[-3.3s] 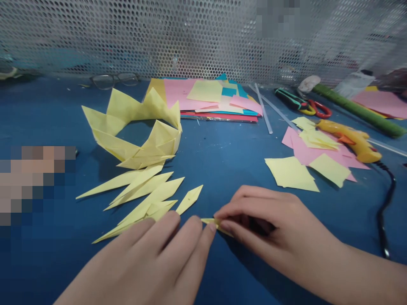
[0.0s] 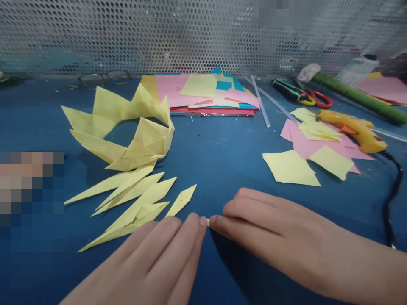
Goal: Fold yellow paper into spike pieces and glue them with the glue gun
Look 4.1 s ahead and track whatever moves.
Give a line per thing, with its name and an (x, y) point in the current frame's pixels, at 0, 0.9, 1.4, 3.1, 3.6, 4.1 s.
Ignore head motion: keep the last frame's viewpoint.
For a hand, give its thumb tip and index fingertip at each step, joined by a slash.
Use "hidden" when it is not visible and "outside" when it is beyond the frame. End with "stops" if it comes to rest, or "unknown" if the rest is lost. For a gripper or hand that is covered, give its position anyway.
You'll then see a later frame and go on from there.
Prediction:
small folded yellow paper spike: (209, 223) (218, 226) (221, 227) hidden (222, 215) (216, 216)
left hand: (175, 269)/(202, 238) (183, 265)/(210, 234) (178, 263)/(208, 234) unknown
right hand: (229, 228)/(223, 238) (243, 226)/(234, 240) (249, 238)/(249, 248) (273, 140)/(273, 148) unknown

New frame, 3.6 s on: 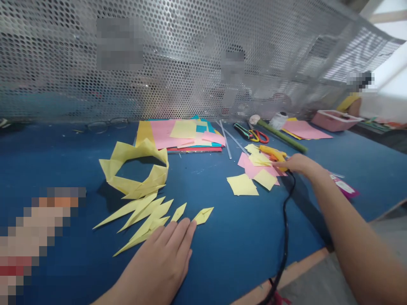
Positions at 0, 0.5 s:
yellow hot glue gun: (275, 155) (283, 145)

